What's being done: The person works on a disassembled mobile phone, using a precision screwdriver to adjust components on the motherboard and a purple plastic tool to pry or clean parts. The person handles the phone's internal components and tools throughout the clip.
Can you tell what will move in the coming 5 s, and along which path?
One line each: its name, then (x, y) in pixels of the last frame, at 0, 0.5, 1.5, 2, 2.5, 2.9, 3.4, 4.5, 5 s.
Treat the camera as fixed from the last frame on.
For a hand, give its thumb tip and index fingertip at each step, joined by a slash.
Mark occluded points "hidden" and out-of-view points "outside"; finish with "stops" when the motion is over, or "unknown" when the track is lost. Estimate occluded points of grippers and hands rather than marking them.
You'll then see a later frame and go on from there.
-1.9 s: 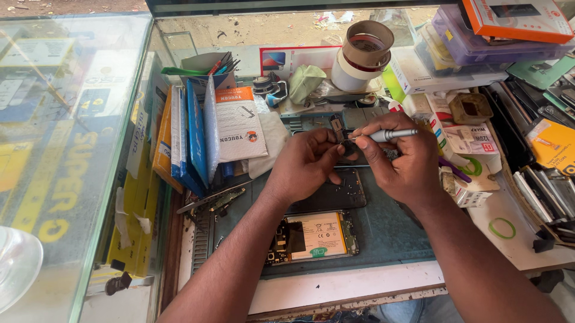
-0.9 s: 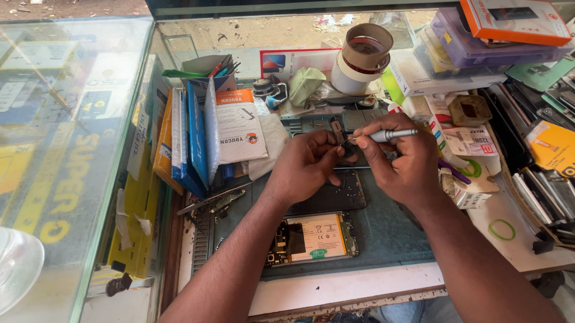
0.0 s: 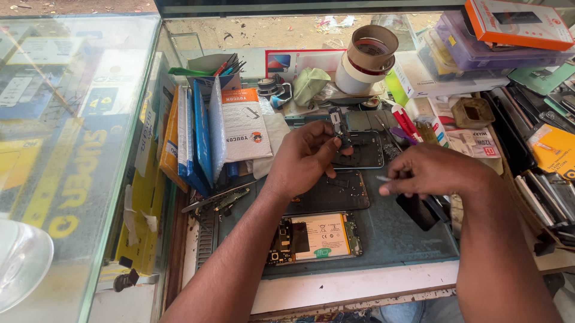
silver precision screwdriver: (388, 179) (399, 223) stops
purple toothbrush: (411, 140) (407, 141) (399, 143) (402, 145) (406, 137) (394, 149) stops
right hand: (380, 193)/(402, 193) (408, 155)/(422, 144) (369, 142)/(371, 131) (369, 145)/(374, 136) (376, 131)/(379, 122) (368, 144)/(371, 133) (365, 146)/(367, 136) (364, 143)/(368, 132) (363, 142)/(367, 132)

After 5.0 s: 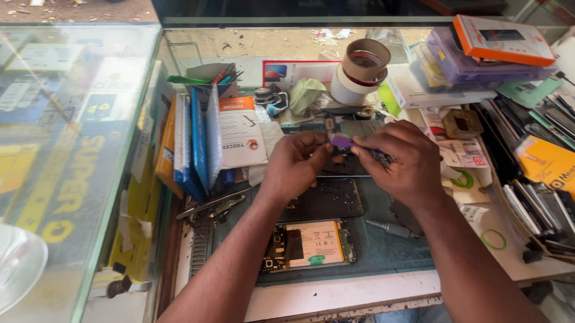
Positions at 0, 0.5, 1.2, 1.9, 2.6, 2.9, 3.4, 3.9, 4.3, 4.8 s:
purple toothbrush: (383, 154) (380, 153) (393, 146) (383, 151) (391, 148) (387, 148) (392, 146) (389, 146) (385, 153) (390, 149)
right hand: (357, 149)/(361, 139) (355, 150)/(359, 142) (366, 140)/(370, 132) (358, 150)/(362, 142) (358, 143)/(364, 138) (359, 147)/(363, 140) (363, 142)/(368, 133) (363, 141)/(368, 133) (356, 149)/(359, 143) (358, 144)/(363, 138)

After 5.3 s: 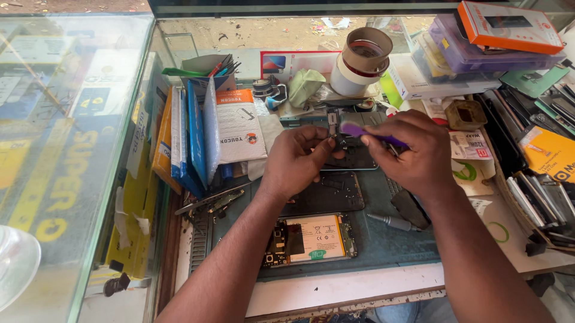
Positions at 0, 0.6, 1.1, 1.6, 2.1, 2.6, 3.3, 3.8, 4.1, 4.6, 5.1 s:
purple toothbrush: (394, 142) (387, 148) (394, 142) (390, 142) (386, 143) (382, 147) (395, 140) (386, 143) (388, 142) (381, 148) (382, 147)
right hand: (366, 138)/(372, 131) (359, 147)/(364, 140) (363, 140)/(368, 131) (363, 136)/(371, 128) (360, 140)/(366, 133) (357, 146)/(362, 137) (365, 134)/(371, 125) (359, 138)/(366, 132) (360, 139)/(367, 131) (357, 145)/(363, 136) (357, 145)/(362, 137)

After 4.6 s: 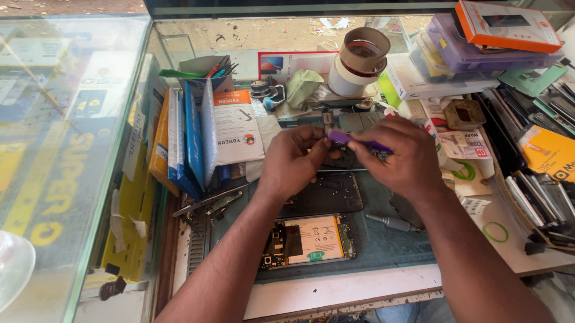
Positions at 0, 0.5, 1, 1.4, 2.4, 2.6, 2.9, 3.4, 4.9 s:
small black and silver phone module: (330, 127) (331, 127) (331, 129) (330, 128) (332, 129) (331, 129) (330, 129) (331, 128) (352, 141)
purple toothbrush: (379, 148) (380, 147) (384, 146) (383, 144) (379, 149) (390, 143) (387, 143) (390, 141) (456, 184)
left hand: (329, 140)/(334, 138) (329, 140)/(334, 138) (328, 141)/(332, 138) (329, 141)/(331, 138) (328, 142)/(333, 139) (329, 141)/(333, 138) (329, 141)/(332, 137) (329, 140)/(331, 136) (343, 155)/(349, 151)
right hand: (355, 145)/(361, 136) (355, 145)/(360, 137) (353, 143)/(360, 139) (356, 141)/(363, 133) (354, 148)/(358, 139) (361, 137)/(367, 128) (357, 140)/(364, 131) (361, 135)/(369, 131) (363, 143)/(358, 122)

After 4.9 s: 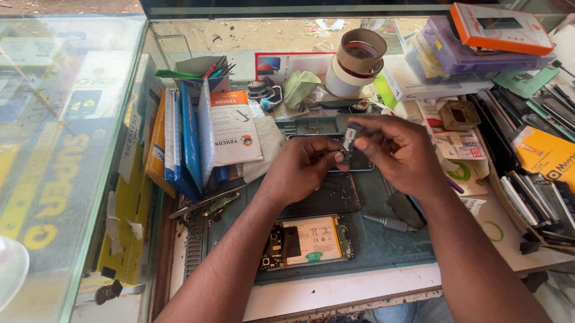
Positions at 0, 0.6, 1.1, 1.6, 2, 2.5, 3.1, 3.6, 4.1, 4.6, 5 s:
small black and silver phone module: (349, 143) (354, 143) (353, 144) (348, 157) (321, 171) (294, 185) (290, 188) hidden hidden hidden hidden
long thin metal pry tool: hidden hidden hidden hidden hidden hidden hidden hidden (423, 176) (422, 222) (416, 232)
left hand: (340, 156)/(346, 153) (341, 155)/(348, 156) (351, 165)/(348, 160) (325, 146)/(314, 144) (325, 160)/(321, 150) (298, 171)/(300, 164) (301, 170)/(294, 163) (313, 179)/(304, 171) (312, 196)/(292, 181) (310, 210)/(297, 189) (315, 226)/(304, 203)
right hand: (359, 145)/(355, 123) (364, 146)/(364, 126) (359, 150)/(361, 131) (355, 161)/(347, 144) (330, 173)/(326, 159) (367, 212)/(374, 198) (397, 169)/(418, 170) (403, 172)/(410, 173) (416, 168)/(422, 166) (393, 220)/(390, 207) (370, 224)/(368, 216)

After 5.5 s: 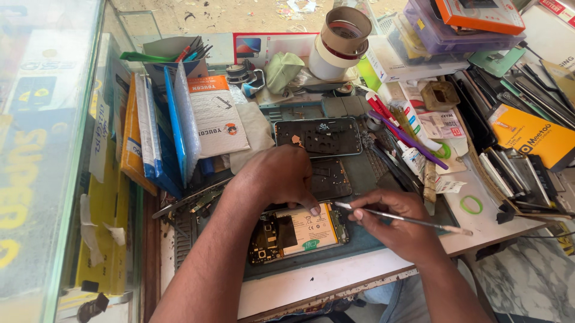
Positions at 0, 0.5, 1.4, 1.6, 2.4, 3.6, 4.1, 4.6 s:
long thin metal pry tool: (403, 218) (409, 228) stops
right hand: (357, 214)/(355, 207) (362, 224)/(359, 215) (361, 225)/(360, 219) stops

